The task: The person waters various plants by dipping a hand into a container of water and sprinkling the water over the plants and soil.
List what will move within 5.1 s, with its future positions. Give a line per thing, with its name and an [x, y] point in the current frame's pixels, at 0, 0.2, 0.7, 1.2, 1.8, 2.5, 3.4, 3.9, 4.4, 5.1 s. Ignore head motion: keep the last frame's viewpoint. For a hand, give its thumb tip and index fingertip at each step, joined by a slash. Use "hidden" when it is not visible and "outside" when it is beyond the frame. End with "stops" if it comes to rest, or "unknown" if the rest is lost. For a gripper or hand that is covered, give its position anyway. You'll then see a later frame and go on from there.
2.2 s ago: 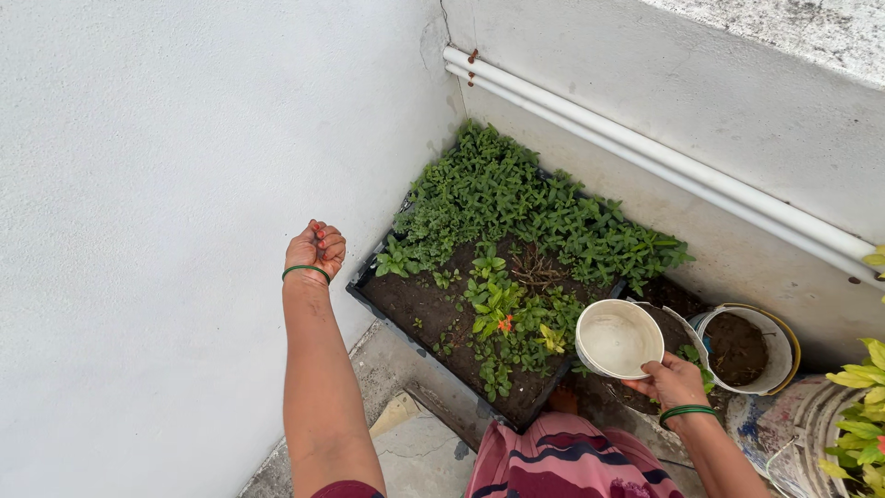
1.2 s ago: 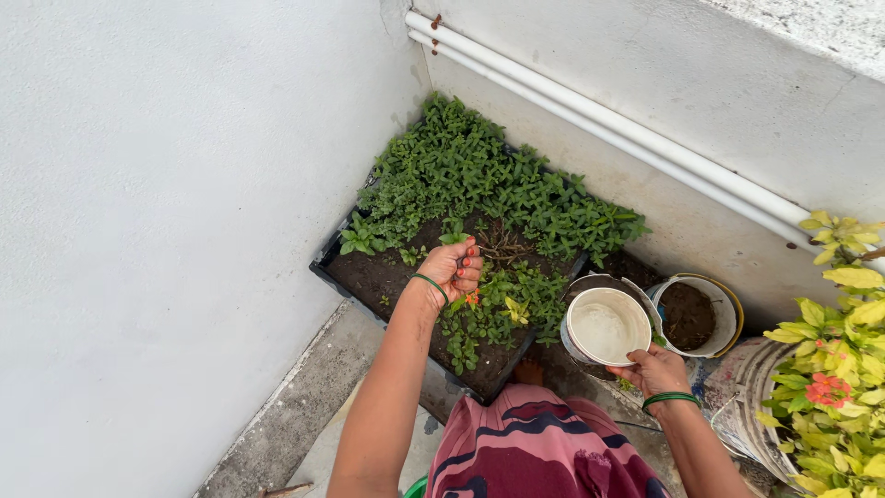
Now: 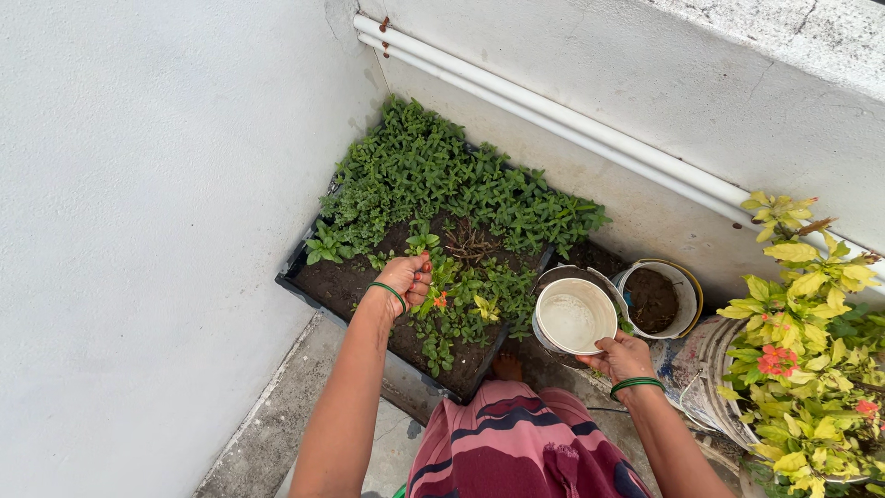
small white plastic tub with red and blue label: [574, 317] [572, 313] [571, 312] [570, 310] [572, 308] [561, 311] [475, 339] [571, 285] [607, 310] [502, 318]
left hand: [425, 253]/[420, 267] [424, 260]/[420, 275] [400, 277]/[397, 292] [382, 292]/[382, 306] [323, 291]/[328, 298] [324, 306]/[333, 315] [483, 345]/[488, 334] [455, 322]/[464, 318] [349, 296]/[355, 290] [497, 359]/[500, 336]
right hand: [599, 340]/[593, 335] [597, 335]/[591, 331] [596, 334]/[591, 330] [596, 332]/[590, 329] [600, 330]/[593, 326] [588, 331]/[582, 327] [507, 349]/[496, 338] [594, 306]/[588, 298] [632, 334]/[627, 329] [532, 332]/[523, 317]

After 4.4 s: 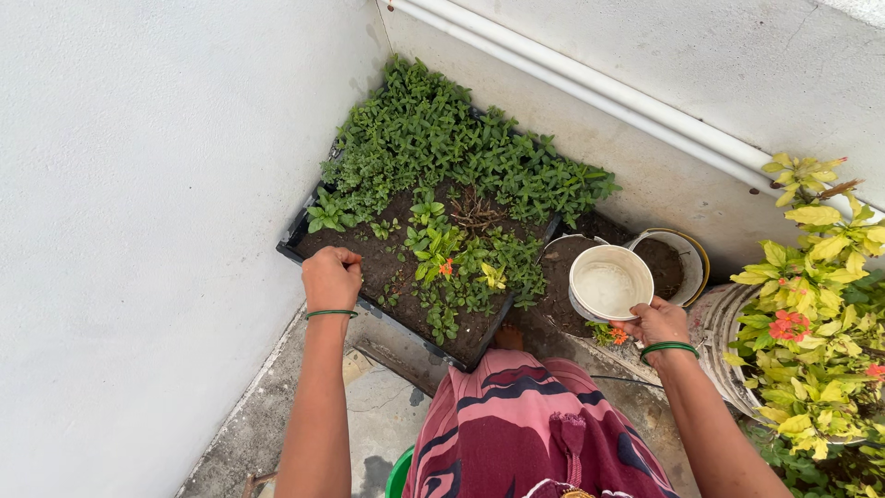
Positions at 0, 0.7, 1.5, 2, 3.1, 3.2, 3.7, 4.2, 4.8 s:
small white plastic tub with red and blue label: [610, 284] [506, 288] [507, 305] [457, 310] [358, 378] [357, 380] [361, 378] [372, 368] [374, 372]
left hand: [352, 263]/[357, 257] [500, 328]/[504, 305] [503, 344]/[501, 333] [467, 349]/[468, 342] [386, 397]/[379, 391] [386, 398]/[378, 392] [387, 399]/[379, 391] [396, 391]/[389, 382] [398, 396]/[392, 386]
right hand: [635, 307]/[629, 303] [536, 303]/[526, 289] [486, 293]/[477, 300] [460, 275]/[469, 284] [483, 239]/[493, 247] [461, 269]/[473, 277] [499, 230]/[506, 238] [558, 150]/[568, 160] [479, 162]/[491, 172]

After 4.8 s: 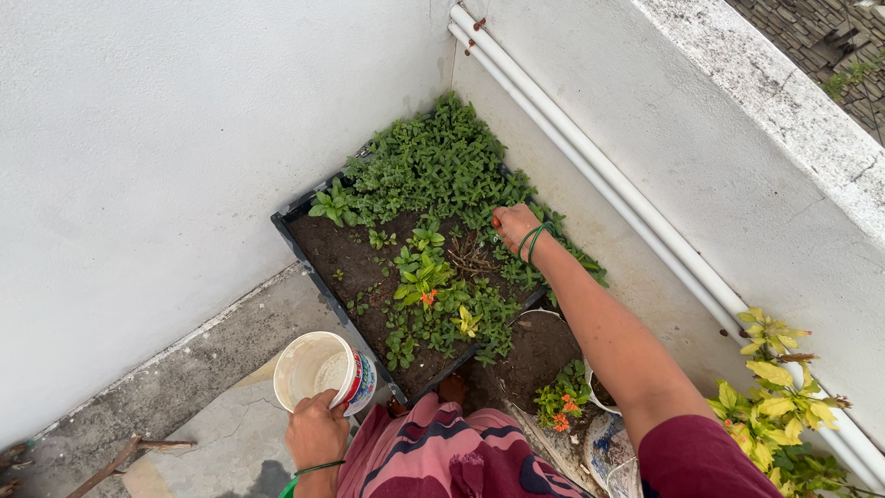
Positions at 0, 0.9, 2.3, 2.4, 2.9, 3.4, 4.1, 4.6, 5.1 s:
small white plastic tub with red and blue label: [325, 375] [372, 353] [398, 340] [393, 343] [386, 349] [379, 352] [420, 325] [425, 336] [410, 351]
left hand: [340, 407]/[337, 395] [378, 387]/[379, 378] [396, 376]/[405, 370] [392, 378]/[401, 373] [386, 383]/[395, 377] [380, 387]/[388, 381] [407, 363]/[417, 360] [410, 375]/[422, 373] [394, 378]/[401, 382]
right hand: [495, 213]/[504, 226] [495, 210]/[489, 223] [477, 208]/[468, 207] [498, 186]/[487, 185] [425, 190]/[416, 186] [391, 212]/[374, 192] [417, 278]/[418, 250] [428, 317]/[428, 298] [437, 347]/[431, 332]

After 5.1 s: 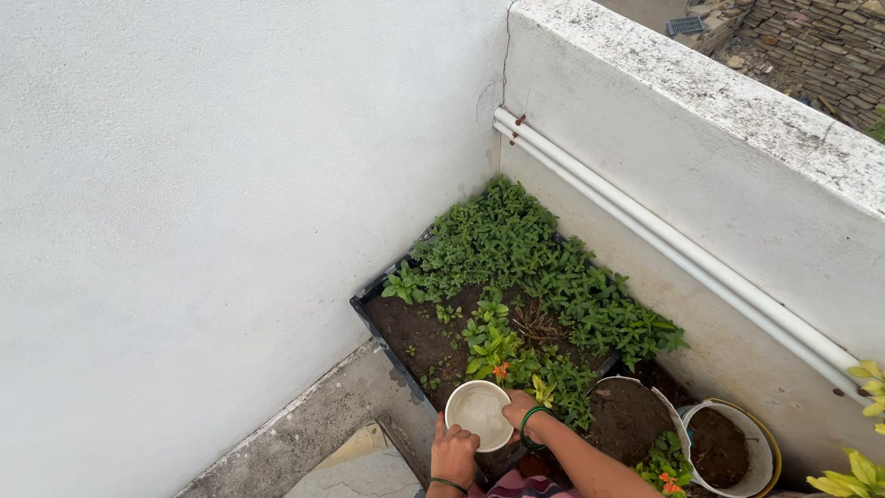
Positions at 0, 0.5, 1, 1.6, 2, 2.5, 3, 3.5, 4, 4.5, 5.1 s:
small white plastic tub with red and blue label: [480, 416] [466, 468] [460, 463] [458, 473] [467, 468] [465, 467] [470, 466] [461, 474] [469, 487] [470, 496] [469, 487]
left hand: [466, 446]/[474, 451] [453, 480]/[457, 480] [452, 492]/[455, 481] [460, 453]/[468, 456] [457, 425]/[457, 432] [409, 351]/[414, 349] [459, 431]/[469, 427] [432, 385]/[426, 368] [431, 370]/[415, 347] stops
right hand: [507, 411]/[499, 396] [491, 456]/[484, 433] [487, 458]/[479, 430] [486, 477]/[485, 453] [493, 464]/[492, 449] [494, 463]/[493, 450] [496, 460]/[497, 447] [490, 478]/[492, 458] [491, 494]/[497, 476] [492, 495]/[500, 480] [497, 485]/[497, 470]

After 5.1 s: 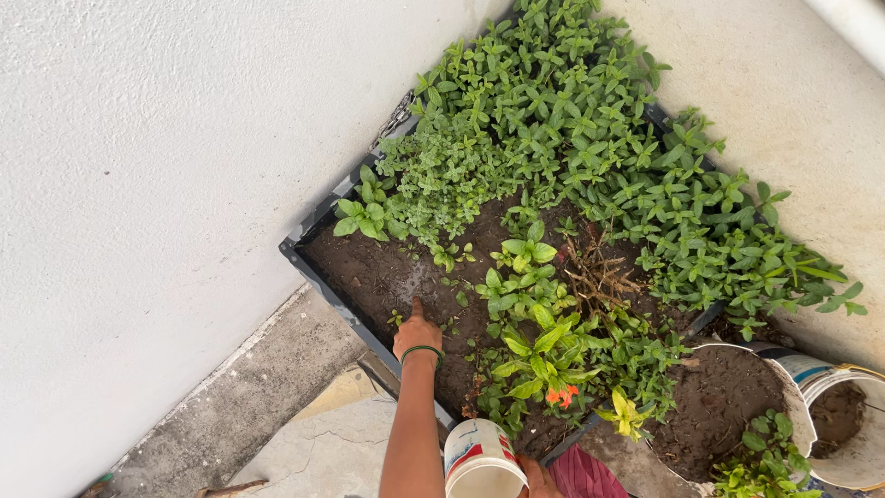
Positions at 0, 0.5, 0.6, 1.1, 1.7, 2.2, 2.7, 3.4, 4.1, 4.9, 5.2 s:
small white plastic tub with red and blue label: [483, 463] [484, 460] [484, 462] [479, 459] [478, 459] [481, 461] [487, 460] [490, 465] [508, 450] [567, 410] [579, 415]
left hand: [427, 323]/[411, 298] [434, 339]/[424, 322] [432, 339]/[422, 324] [427, 320]/[417, 299] [426, 309]/[424, 299] [436, 309]/[429, 306] [439, 312]/[432, 309] [434, 326]/[438, 324] [471, 328]/[474, 318] [474, 300]/[492, 295] [514, 313]/[515, 304]
right hand: [517, 464]/[517, 441] [515, 461]/[518, 438] [517, 461]/[518, 438] [512, 465]/[517, 437] [520, 471]/[517, 442] [508, 485]/[501, 464] [516, 482]/[512, 474] outside outside/[541, 487] [597, 451]/[595, 440] [605, 452]/[603, 440]

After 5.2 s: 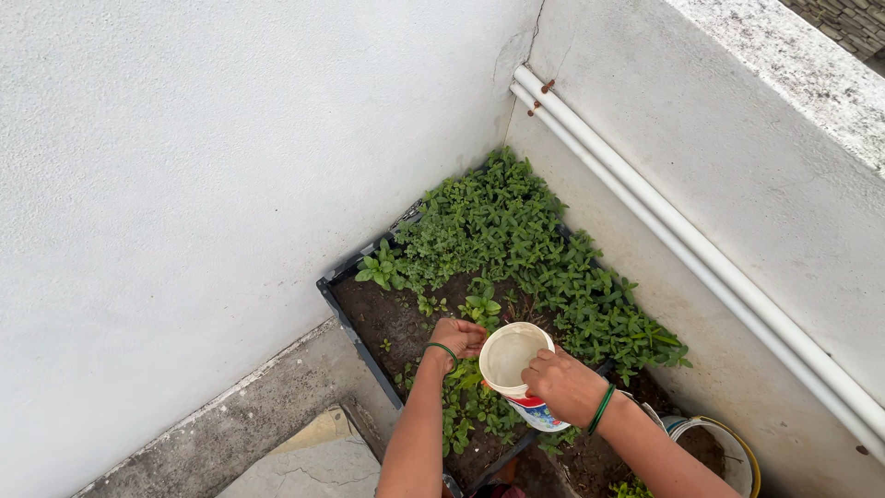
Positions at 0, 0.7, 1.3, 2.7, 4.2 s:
small white plastic tub with red and blue label: [521, 372] [564, 379] [546, 380] [567, 391] [600, 392]
left hand: [483, 332]/[484, 329] [491, 309]/[505, 316] [511, 333]/[508, 333] [639, 232]/[633, 238] [528, 238]/[524, 249]
right hand: [536, 395]/[535, 387] [574, 403]/[580, 396] [557, 402]/[561, 394] [566, 418]/[576, 419] [607, 421]/[612, 415]

